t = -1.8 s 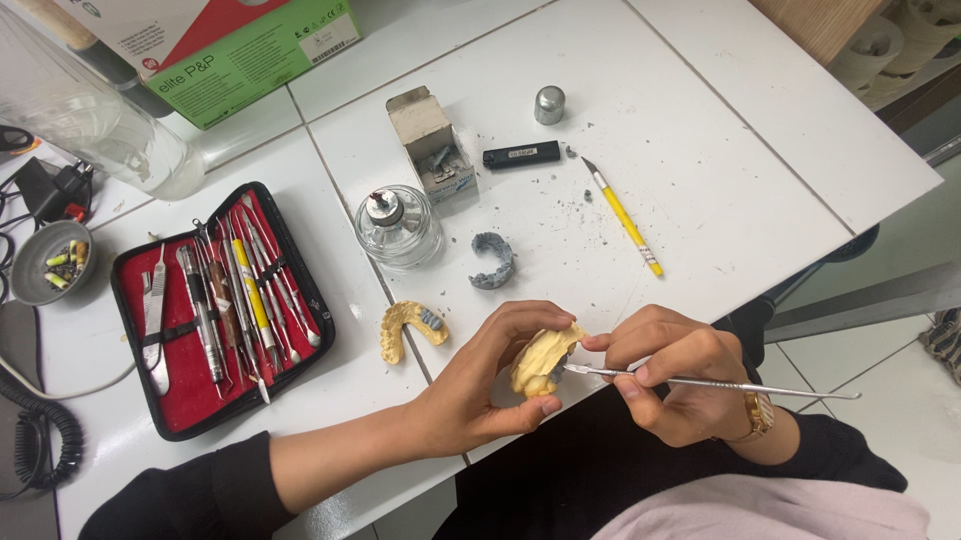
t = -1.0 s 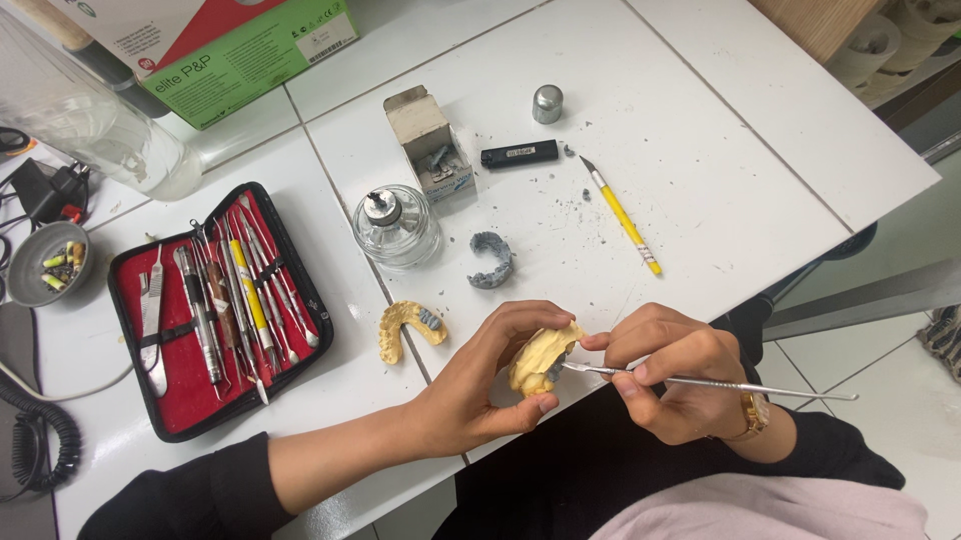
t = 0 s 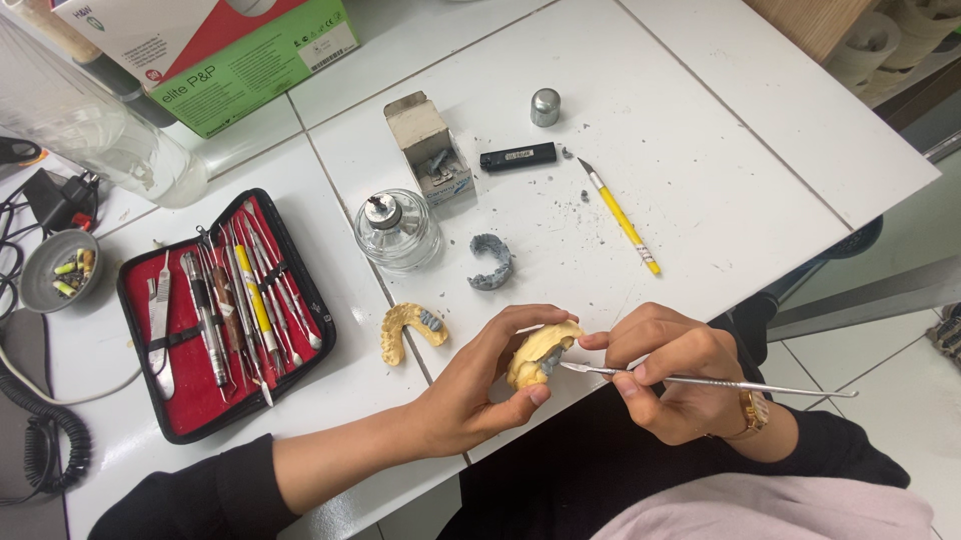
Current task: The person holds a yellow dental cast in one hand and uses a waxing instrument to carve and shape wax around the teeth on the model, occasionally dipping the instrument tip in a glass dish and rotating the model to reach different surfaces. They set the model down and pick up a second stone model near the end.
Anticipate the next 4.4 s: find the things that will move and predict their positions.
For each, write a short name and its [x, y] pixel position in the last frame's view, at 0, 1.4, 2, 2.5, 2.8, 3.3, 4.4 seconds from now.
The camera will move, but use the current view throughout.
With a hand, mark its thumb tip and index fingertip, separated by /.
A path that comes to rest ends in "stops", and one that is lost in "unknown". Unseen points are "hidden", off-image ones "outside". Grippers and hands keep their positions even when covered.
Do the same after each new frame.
double-ended metal wax carver: [706, 381] [698, 383] [664, 281] [460, 198] [458, 217] [452, 222] [655, 280]
left hand: [547, 392]/[557, 320] [545, 379]/[564, 316] [531, 347]/[561, 296] [527, 335]/[568, 297] [528, 335]/[569, 300] [526, 331]/[567, 298] [506, 316]/[569, 305]
right hand: [623, 370]/[642, 363] [615, 371]/[636, 362] [616, 271]/[620, 252] [439, 203]/[448, 188] [441, 223]/[460, 215] [440, 233]/[445, 224] [578, 308]/[566, 289]

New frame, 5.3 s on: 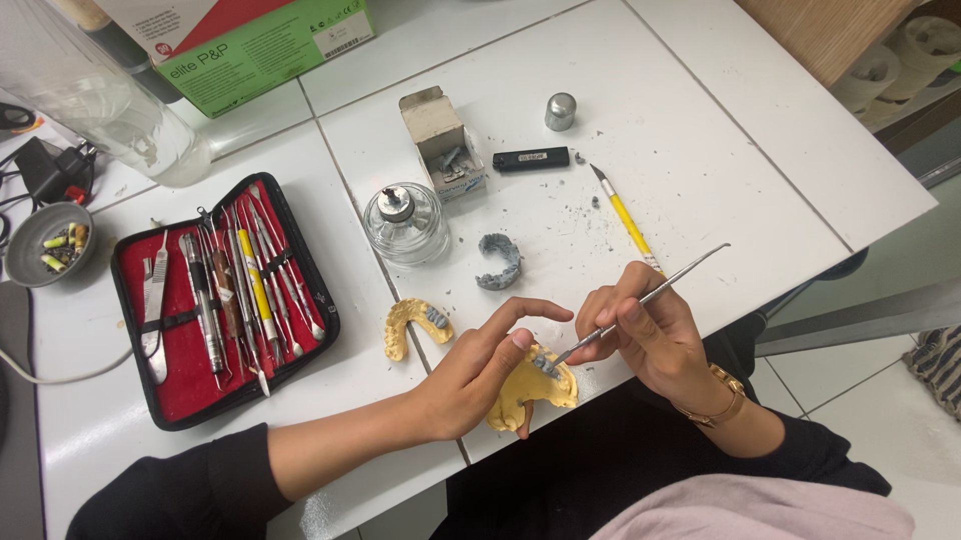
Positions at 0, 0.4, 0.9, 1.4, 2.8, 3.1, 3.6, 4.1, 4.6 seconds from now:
double-ended metal wax carver: [641, 303] [634, 303] [632, 299] [633, 295] [641, 300] [635, 297] [624, 293] [629, 291] [643, 299]
right hand: [636, 305]/[611, 322] [625, 303]/[607, 320] [625, 297]/[606, 314] [624, 295]/[606, 311] [630, 299]/[611, 317] [629, 291]/[607, 312] [620, 288]/[601, 311] [622, 290]/[603, 310] [627, 301]/[608, 314]

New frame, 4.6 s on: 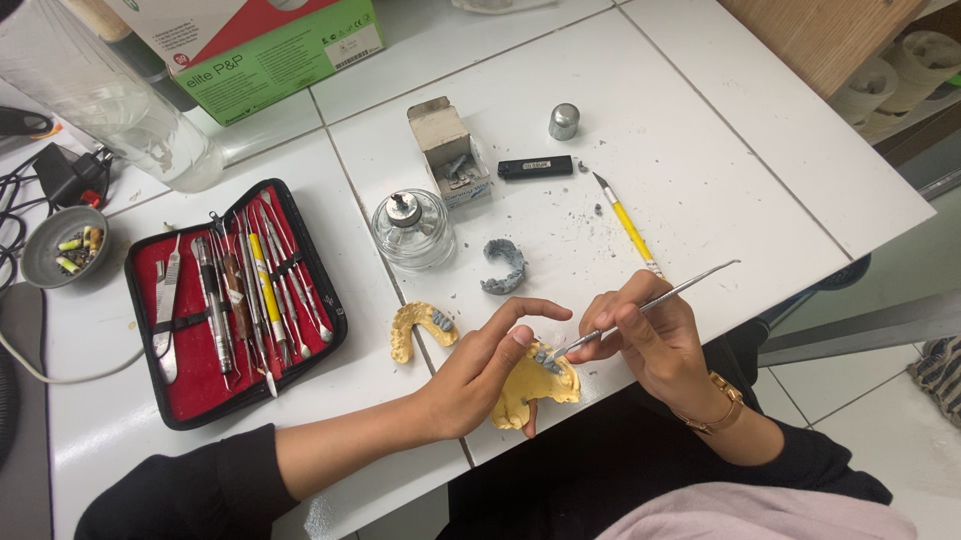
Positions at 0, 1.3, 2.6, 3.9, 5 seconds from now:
yellow dental cast with palate and blue wax: [532, 382] [529, 383] [529, 384] [534, 358] [532, 361]
double-ended metal wax carver: [646, 307] [634, 302] [629, 302] [643, 260] [650, 290]
left hand: [524, 326]/[565, 319] [523, 328]/[563, 322] [522, 328]/[563, 321] [545, 352]/[567, 317] [548, 350]/[567, 326]
right hand: [630, 309]/[611, 322] [625, 300]/[606, 318] [620, 301]/[603, 321] [645, 266]/[643, 255] [637, 293]/[645, 280]

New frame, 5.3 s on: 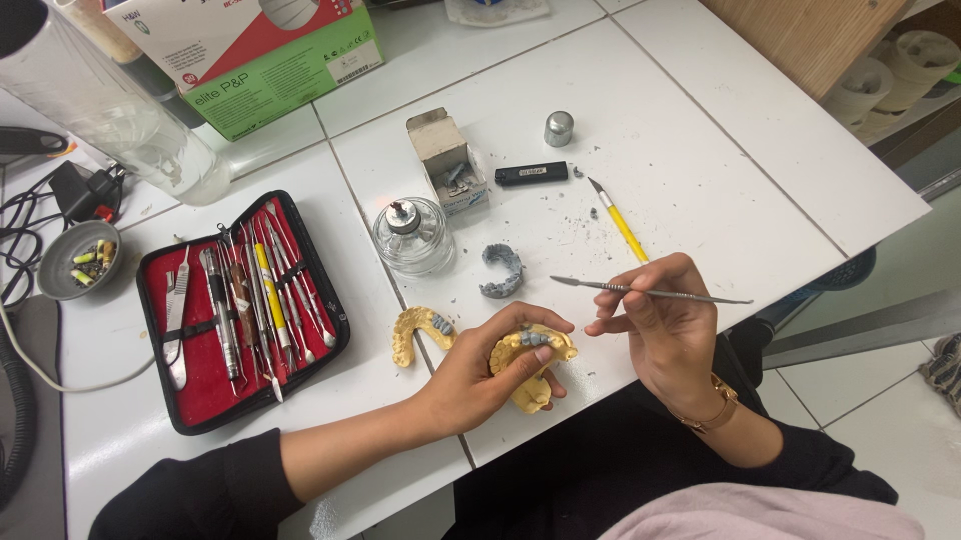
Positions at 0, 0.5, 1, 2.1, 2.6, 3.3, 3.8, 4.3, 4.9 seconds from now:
yellow dental cast with palate and blue wax: [532, 364] [532, 365] [532, 365] [533, 344] stops
double-ended metal wax carver: [650, 291] [637, 264] [626, 257] [669, 300] [675, 341] [675, 344] [681, 341] [676, 331] [674, 331]
left hand: [549, 354]/[565, 330] [549, 354]/[564, 330] [551, 354]/[566, 330] [509, 378]/[556, 291] stops
right hand: [635, 296]/[635, 283] [664, 307]/[620, 242] [650, 290]/[625, 224] [626, 303]/[597, 297] [606, 332]/[603, 317] [594, 334]/[593, 322] [597, 337]/[598, 323] [600, 327]/[596, 315] [596, 326]/[593, 316]

